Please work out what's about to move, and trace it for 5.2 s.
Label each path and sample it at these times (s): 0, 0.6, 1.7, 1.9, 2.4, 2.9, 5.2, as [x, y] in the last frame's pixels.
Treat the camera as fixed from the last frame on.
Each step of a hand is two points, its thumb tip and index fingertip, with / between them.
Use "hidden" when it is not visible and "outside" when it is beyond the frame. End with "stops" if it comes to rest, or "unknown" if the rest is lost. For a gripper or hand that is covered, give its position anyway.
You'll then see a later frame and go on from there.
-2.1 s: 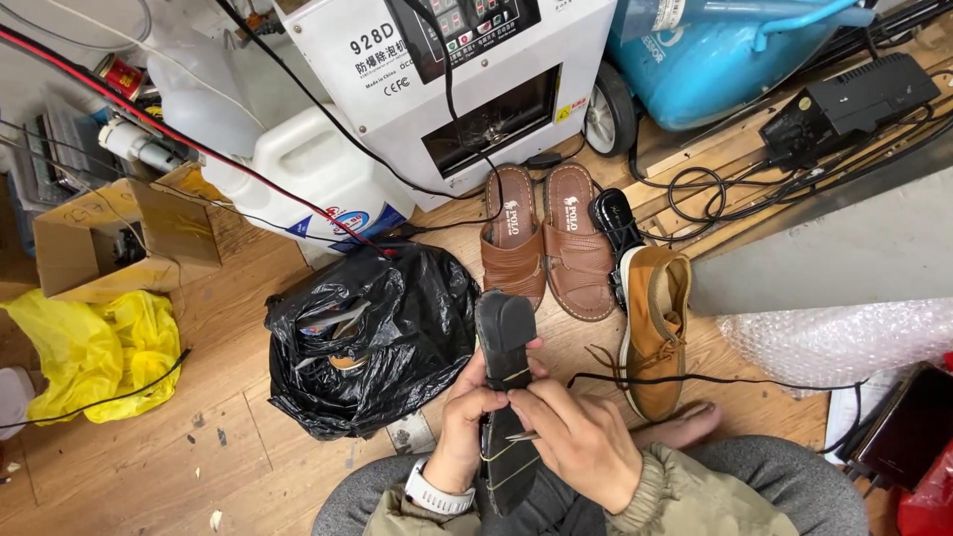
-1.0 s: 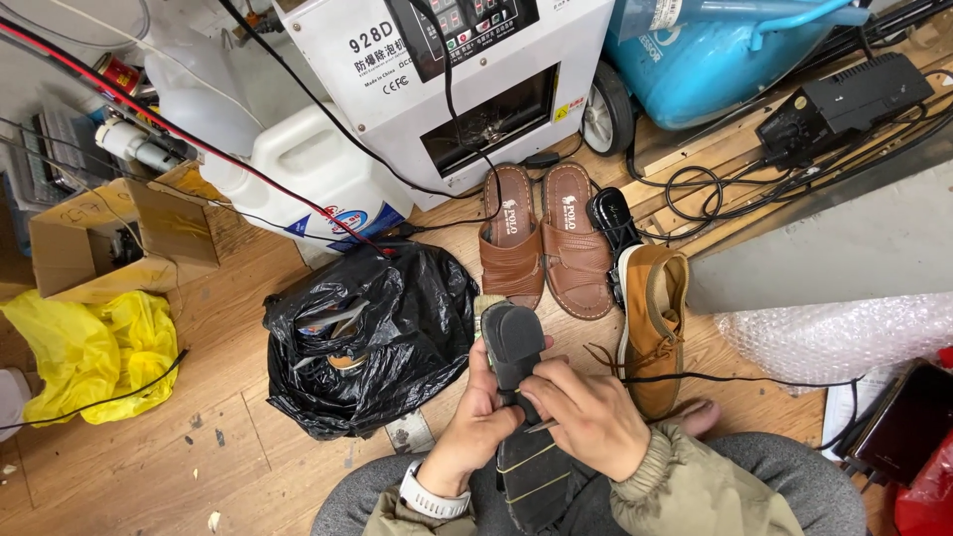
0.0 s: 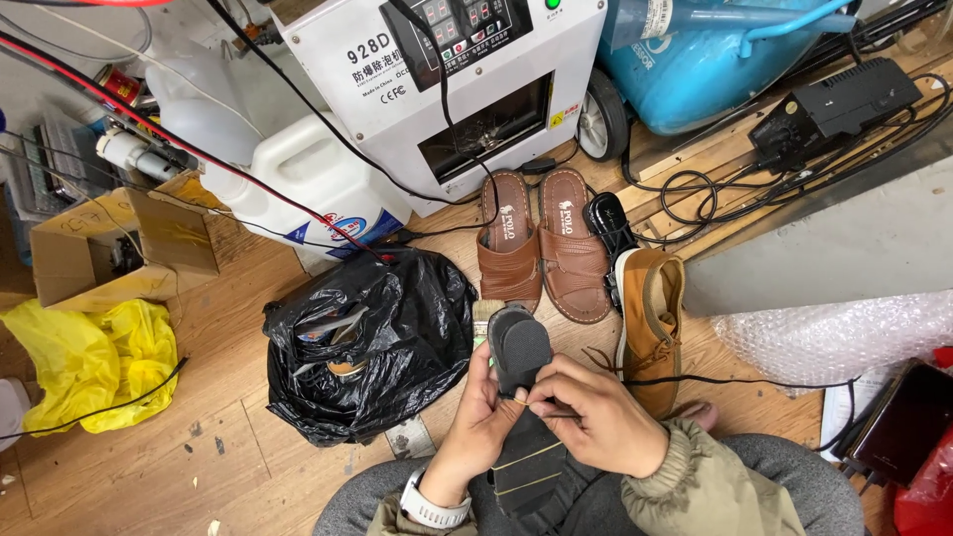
black shoe with rubber bands around its sole: [527, 420] [519, 408] [523, 410] [524, 411] [524, 414] [525, 415] [373, 404]
metal tweezers: [560, 417] [555, 388] [539, 385] [540, 378] [570, 391] hidden [922, 364]
long black lace: [700, 378] [700, 378] [700, 378] [700, 378] [700, 378] [700, 378] [678, 336]
left hand: [526, 389]/[509, 336] [511, 414]/[499, 334] [513, 414]/[499, 331] [514, 415]/[499, 333] [514, 415]/[501, 334] [515, 411]/[503, 333] [359, 402]/[327, 338]
right hand: [538, 406]/[532, 401] [574, 401]/[554, 377] [542, 396]/[539, 358] [542, 382]/[545, 364] [542, 389]/[539, 358] [558, 379]/[546, 373] [891, 372]/[901, 350]

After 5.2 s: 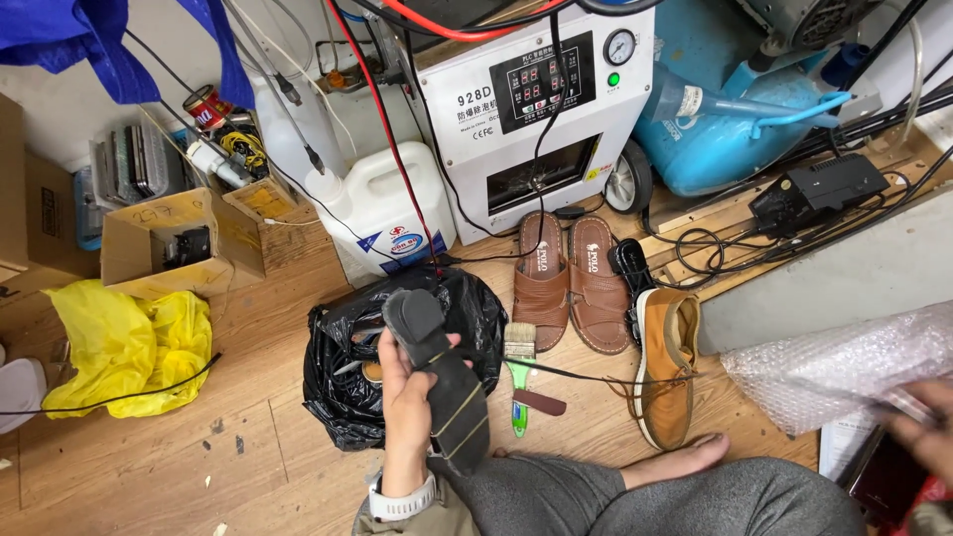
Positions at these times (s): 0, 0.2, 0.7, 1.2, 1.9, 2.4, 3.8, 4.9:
black shoe with rubber bands around its sole: [444, 381] [464, 382] [523, 384] [536, 384] [548, 393] [557, 401] [547, 395] [559, 403]
metal tweezers: [902, 408] [828, 407] [547, 405] [551, 416] [583, 396] [592, 383] [574, 448] [588, 420]
long black lace: [685, 377] [735, 430] [740, 393] stops
left hand: [433, 377]/[409, 320] [451, 379]/[429, 321] [518, 393]/[497, 327] [527, 384]/[509, 322] [549, 398]/[518, 326] [562, 403]/[533, 330] [552, 380]/[530, 332] [562, 386]/[543, 333]
right hand: [877, 414]/[884, 395] [840, 444]/[819, 388] [532, 378]/[532, 366] [544, 393]/[542, 382] [565, 383]/[547, 370] [566, 378]/[554, 370] [569, 414]/[553, 388] [574, 390]/[575, 384]

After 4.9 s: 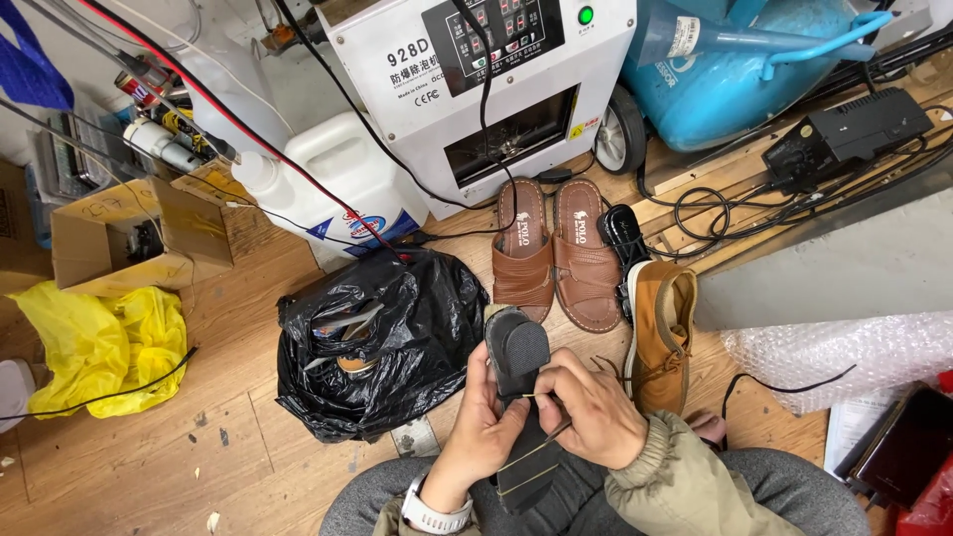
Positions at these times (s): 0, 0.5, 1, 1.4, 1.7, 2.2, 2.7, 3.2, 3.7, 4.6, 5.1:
metal tweezers: [557, 432] [549, 432] [547, 386] [546, 379] [537, 379] [535, 374] [540, 376] [550, 358] [563, 379] [582, 367] [569, 377]
left hand: [528, 395]/[506, 335] [522, 393]/[494, 334] [504, 411]/[489, 338] [503, 410]/[491, 340] [504, 411]/[483, 334] [508, 386]/[496, 335] [495, 383]/[481, 334] [497, 378]/[485, 334] [501, 385]/[494, 335] [520, 385]/[506, 338] [527, 390]/[507, 337]
right hand: [542, 398]/[543, 390] [537, 401]/[532, 397] [560, 392]/[544, 380] [572, 390]/[545, 360] [556, 390]/[538, 359] [562, 369]/[545, 361] [551, 384]/[540, 361] [561, 365]/[559, 366] [530, 385]/[540, 355] [549, 370]/[547, 359] [549, 368]/[555, 377]

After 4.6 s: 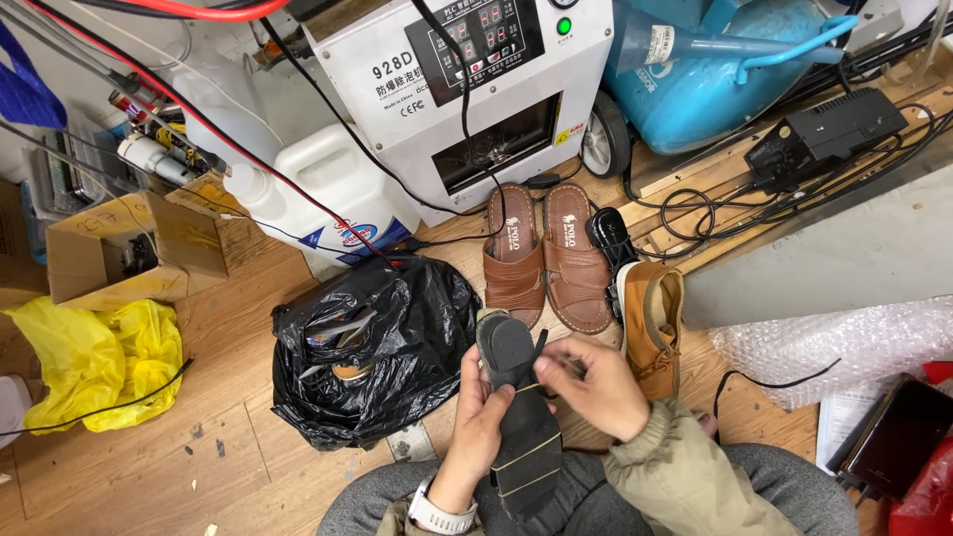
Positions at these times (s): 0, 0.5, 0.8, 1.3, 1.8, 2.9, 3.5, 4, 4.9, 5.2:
metal tweezers: [570, 366] [558, 376] [614, 346] [552, 373] hidden hidden [549, 374] [565, 379] hidden hidden
long black lace: [718, 395] [719, 394] [588, 426] [543, 330] [591, 342] [631, 324] [618, 312] [615, 320] [625, 324] [626, 318]
left hand: [510, 385]/[495, 340] [517, 390]/[497, 338] [518, 391]/[505, 345] [508, 387]/[490, 339] [518, 388]/[506, 347] [505, 385]/[489, 343] [507, 388]/[489, 340] [514, 390]/[493, 337] [500, 394]/[488, 340] [495, 412]/[498, 346]
right hand: [538, 370]/[536, 359] [538, 368]/[544, 376] [595, 324]/[601, 317] [520, 377]/[532, 382] [648, 297]/[652, 316] [718, 281]/[712, 309] [521, 375]/[527, 376] [535, 378]/[542, 384] [546, 386]/[535, 370] [560, 376]/[542, 373]

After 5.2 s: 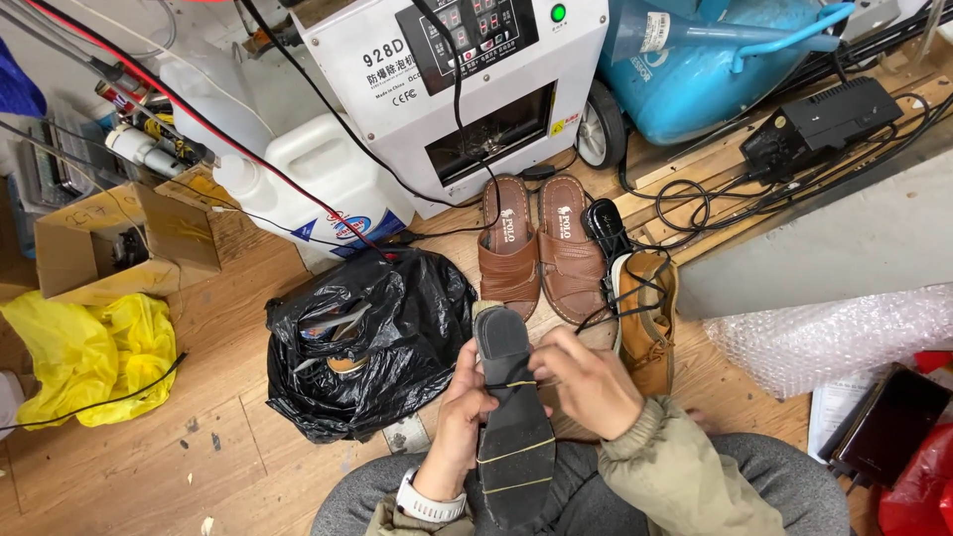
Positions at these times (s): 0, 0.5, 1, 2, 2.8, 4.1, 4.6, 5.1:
metal tweezers: hidden hidden hidden [513, 442] [521, 452] [535, 414] [543, 413] [552, 412]
left hand: [491, 405]/[494, 338] [513, 417]/[500, 336] [510, 416]/[500, 336] [503, 399]/[473, 330] [495, 374]/[476, 333] [517, 405]/[490, 332] [519, 381]/[492, 332] [517, 381]/[493, 332]
right hand: [556, 368]/[538, 366] [540, 382]/[535, 333] [539, 385]/[540, 380] [510, 419]/[518, 415] [531, 410]/[516, 396] [537, 386]/[533, 386] [530, 390]/[536, 386] [528, 387]/[525, 384]

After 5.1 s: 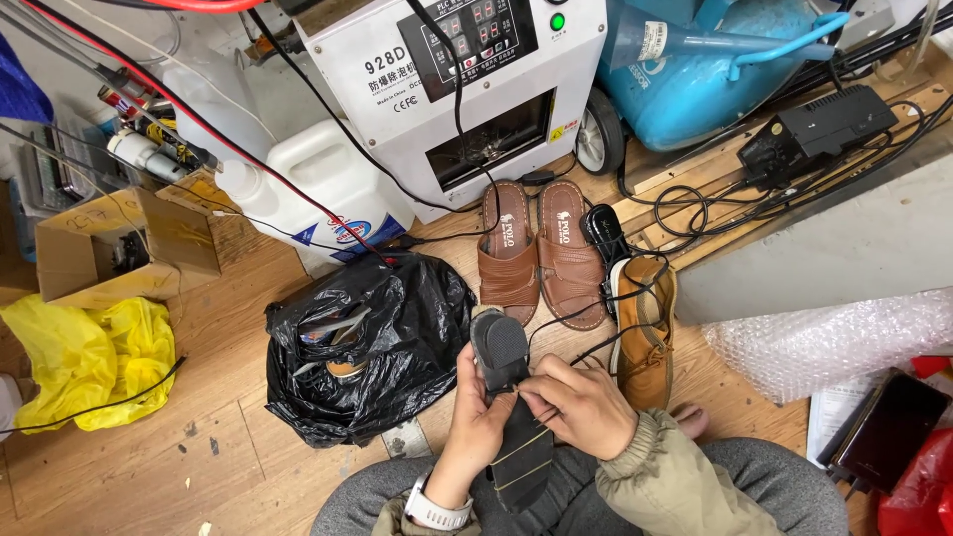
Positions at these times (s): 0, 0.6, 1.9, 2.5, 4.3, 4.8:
black shoe with rubber bands around its sole: [514, 414] [509, 406] [508, 406] [507, 405] [525, 378] [553, 390]
metal tweezers: [549, 415] [555, 371] [533, 367] [538, 369] [607, 391] [607, 391]
left hand: [515, 384]/[491, 336] [496, 393]/[481, 340] [497, 393]/[485, 338] [493, 391]/[476, 336] [521, 361]/[492, 341] [537, 378]/[527, 353]
right hand: [526, 391]/[523, 387] [595, 396]/[563, 384] [563, 375]/[536, 353] [553, 380]/[542, 346] outside/[760, 483] unknown

